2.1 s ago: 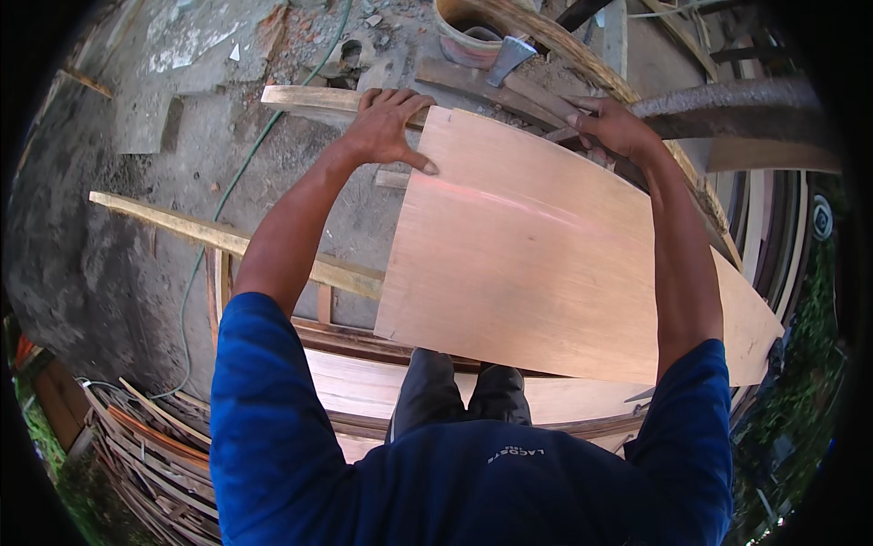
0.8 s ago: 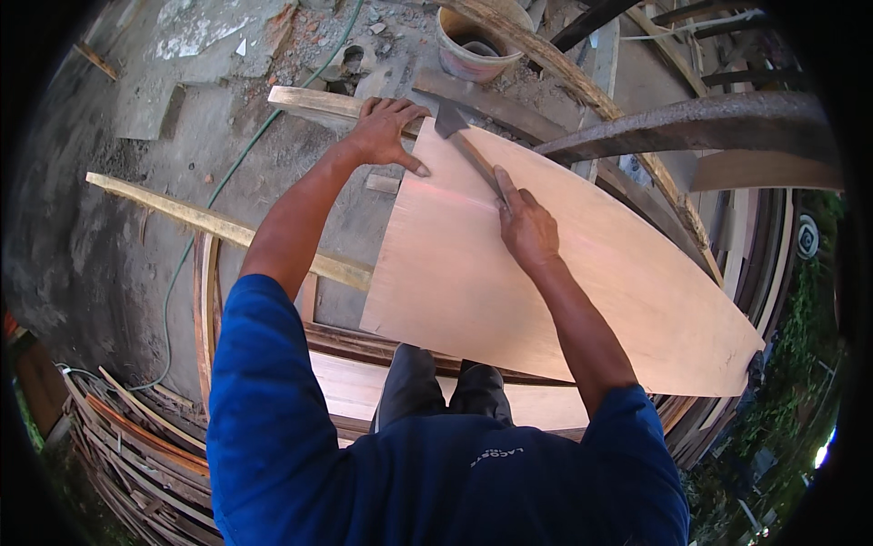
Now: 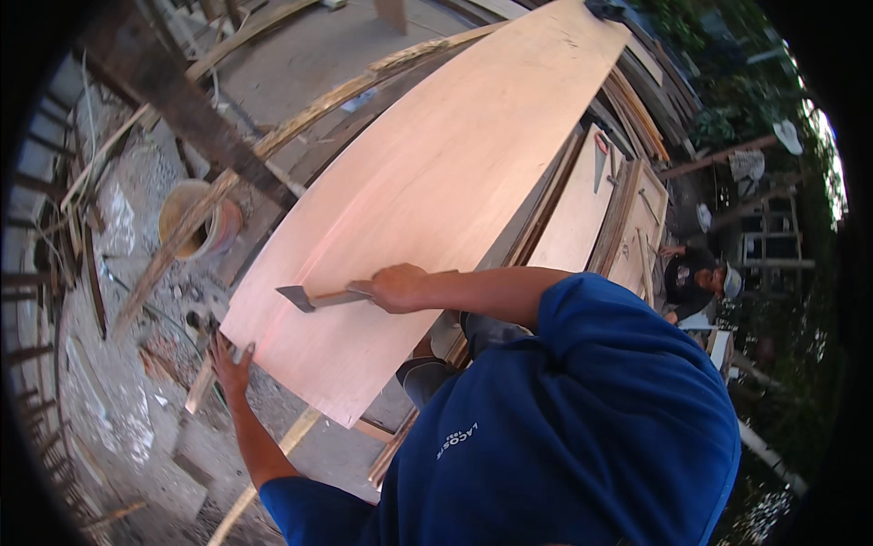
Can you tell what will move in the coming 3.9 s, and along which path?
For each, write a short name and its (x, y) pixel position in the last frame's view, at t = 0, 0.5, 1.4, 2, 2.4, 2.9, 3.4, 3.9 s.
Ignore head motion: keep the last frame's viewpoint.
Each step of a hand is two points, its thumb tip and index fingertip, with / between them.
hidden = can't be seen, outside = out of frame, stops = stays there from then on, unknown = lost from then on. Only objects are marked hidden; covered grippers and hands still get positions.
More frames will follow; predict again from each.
hatchet with wooden handle: (327, 298) (472, 248) (501, 257) (483, 277) (499, 288) (550, 240) (606, 127) (590, 102)
long pale wooden batten: (293, 437) (293, 437) (453, 206) (439, 210) (434, 222) (444, 224) (532, 135) (532, 135)
left hand: (251, 347)/(216, 329) (325, 397)/(284, 395) (319, 336)/(280, 323) (314, 349)/(278, 336) (317, 362)/(282, 352) (329, 378)/(290, 375) (553, 132)/(540, 97) (544, 135)/(538, 107)
right hand: (376, 300)/(355, 287) (508, 278)/(495, 255) (496, 251)/(495, 257) (473, 274)/(472, 282) (490, 285)/(489, 291) (545, 241)/(543, 246) (601, 127)/(597, 127) (586, 107)/(587, 110)

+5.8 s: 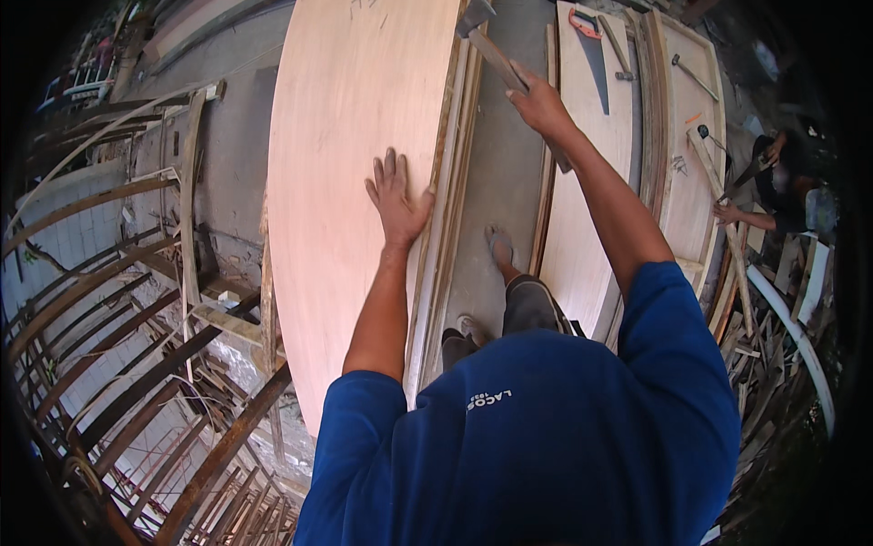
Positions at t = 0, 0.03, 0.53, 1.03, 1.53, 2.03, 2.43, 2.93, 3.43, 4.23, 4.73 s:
hatchet with wooden handle: (502, 66) (498, 81) (510, 292) (472, 335) (438, 338) (418, 334) (428, 326) (437, 289) (438, 297) (435, 271) (400, 385)
left hand: (424, 191)/(394, 162) (418, 194)/(389, 167) (412, 362)/(376, 341) (407, 368)/(383, 349) (401, 368)/(381, 349) (405, 366)/(380, 347) (410, 363)/(387, 345) (411, 365)/(389, 347) (413, 365)/(390, 346) (409, 404)/(393, 404) (399, 447)/(383, 456)
right hand: (511, 90)/(513, 62) (510, 110)/(513, 81) (517, 317)/(521, 291) (468, 357)/(477, 329) (413, 364)/(436, 340) (410, 364)/(429, 338) (453, 353)/(445, 338) (461, 324)/(466, 300) (458, 324)/(467, 311) (469, 293)/(479, 283) (424, 392)/(425, 379)

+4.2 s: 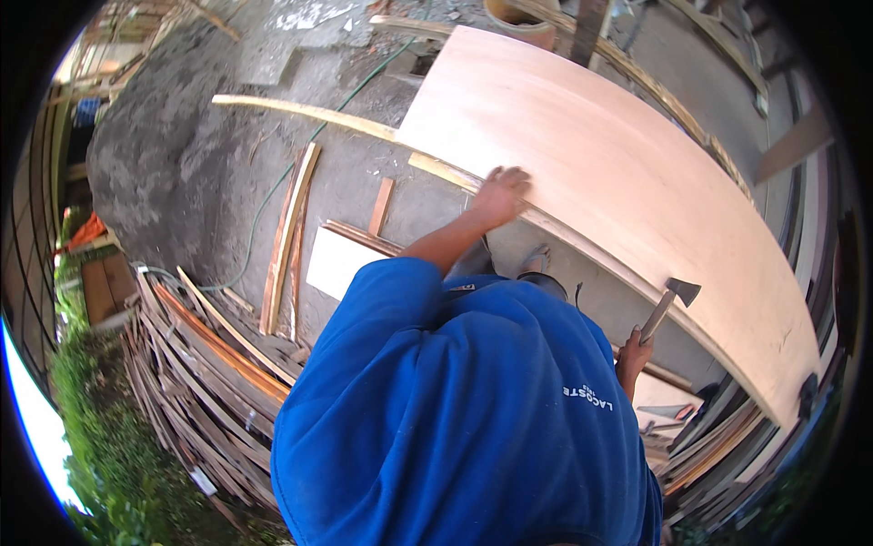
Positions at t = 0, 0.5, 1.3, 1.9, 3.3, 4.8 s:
hatchet with wooden handle: (663, 307) (567, 217) (468, 152) (457, 133) (426, 97) (448, 154)
long pale wooden batten: (357, 123) (357, 123) (420, 138) (413, 136) (403, 135) (382, 131)
left hand: (525, 208)/(528, 185) (394, 139)/(377, 111) (388, 120)/(383, 129) (385, 114)/(380, 125) (381, 114)/(378, 127) (365, 120)/(376, 132)
right hand: (637, 326)/(636, 333) (572, 257)/(581, 259) (480, 172)/(489, 161) (467, 155)/(474, 143) (433, 121)/(442, 103) (465, 175)/(477, 168)

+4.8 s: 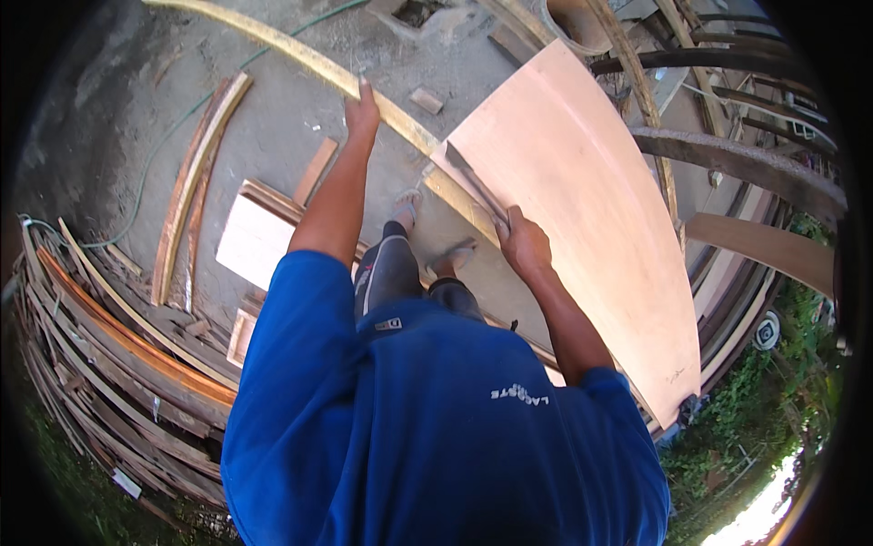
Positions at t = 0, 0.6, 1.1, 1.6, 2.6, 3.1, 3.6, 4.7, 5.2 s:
hatchet with wooden handle: (476, 183) (478, 188) (544, 362) (537, 381) (527, 409) (541, 419) (594, 425) (689, 421) (676, 413)
long pale wooden batten: (391, 116) (676, 348) stops
left hand: (357, 80)/(357, 95) (360, 151)/(355, 150) (540, 230)/(544, 193) (551, 208)/(542, 163) (644, 353)/(657, 339) (658, 366)/(667, 360) (661, 358)/(662, 358) (674, 374)/(673, 369) (696, 380)/(695, 374)
right hand: (493, 220)/(506, 215) (488, 231)/(492, 222) (524, 374)/(518, 375) (435, 387)/(422, 390) (518, 416)/(506, 416) (531, 425)/(521, 424) (586, 432)/(578, 433) (684, 416)/(683, 421) (668, 416)/(668, 415)

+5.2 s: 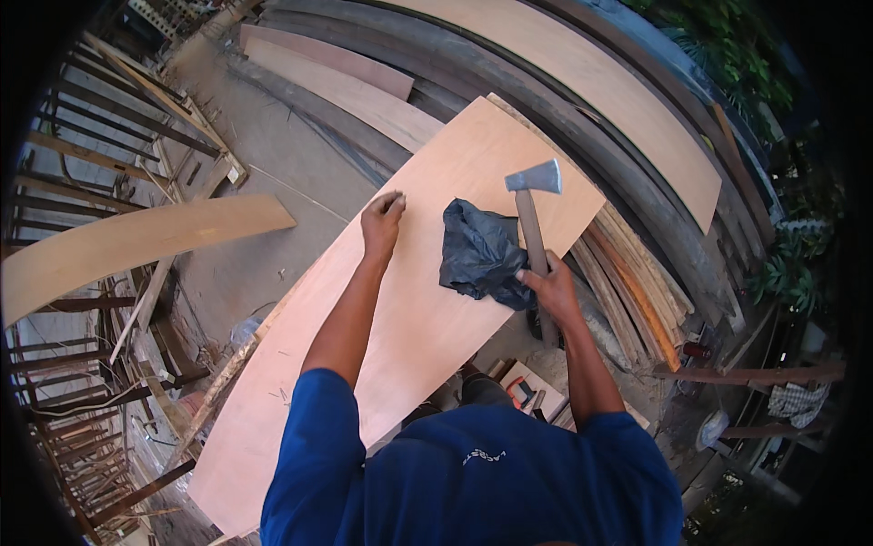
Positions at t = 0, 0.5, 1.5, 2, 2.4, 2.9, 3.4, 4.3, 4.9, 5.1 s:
hatchet with wooden handle: (529, 221) (565, 192) (457, 143) (477, 136) (466, 154) (464, 154) (483, 148) (417, 211) (399, 194) (399, 213)
small metal nail: hidden hidden hidden hidden hidden hidden (288, 362) (361, 237) (376, 201) (380, 199)
left hand: (402, 199)/(398, 196) (427, 145)/(424, 143) (394, 195)/(382, 172) (310, 341)/(286, 343) (314, 363)/(299, 354) (305, 385)/(303, 371) (296, 376)/(292, 367) (364, 238)/(361, 231) (378, 201)/(376, 199) (381, 202)/(379, 201)
right hand: (521, 273)/(529, 258) (571, 232)/(575, 216) (486, 174)/(482, 147) (483, 178)/(481, 151) (483, 174)/(481, 151) (485, 170)/(484, 148) (505, 175)/(499, 153) (440, 247)/(440, 215) (426, 239)/(424, 203) (433, 247)/(425, 216)

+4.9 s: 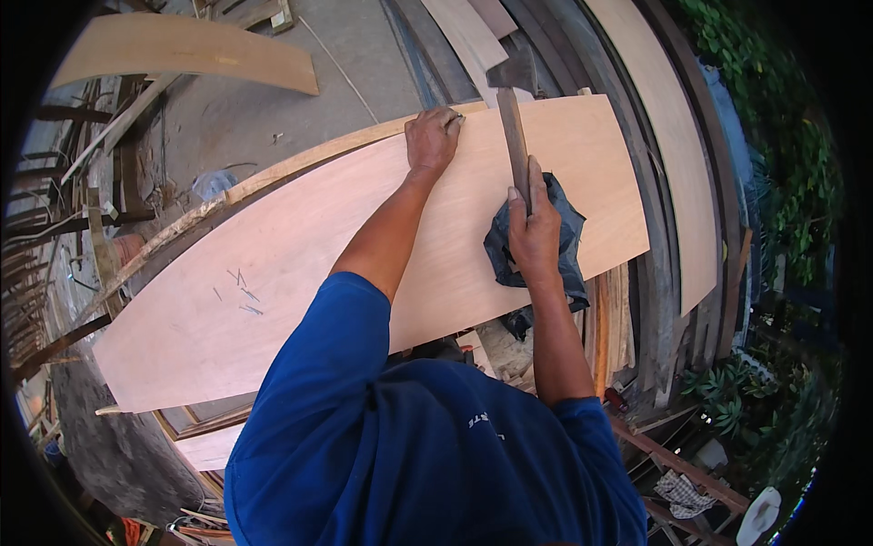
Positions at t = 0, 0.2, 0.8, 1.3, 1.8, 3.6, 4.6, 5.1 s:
hatchet with wooden handle: (514, 134) (489, 148) (490, 144) (500, 127) (484, 151) (485, 186) (484, 210) (434, 198)
left hand: (460, 120)/(457, 117) (462, 122)/(458, 120) (464, 122)/(462, 119) (294, 191)/(290, 192) (256, 288)/(246, 281) unknown
right hand: (515, 193)/(534, 159) (503, 201)/(513, 167) (501, 194)/(513, 162) (500, 192)/(516, 159) (498, 193)/(515, 164) (490, 241)/(508, 214) (475, 256)/(491, 233) (439, 253)/(454, 221)

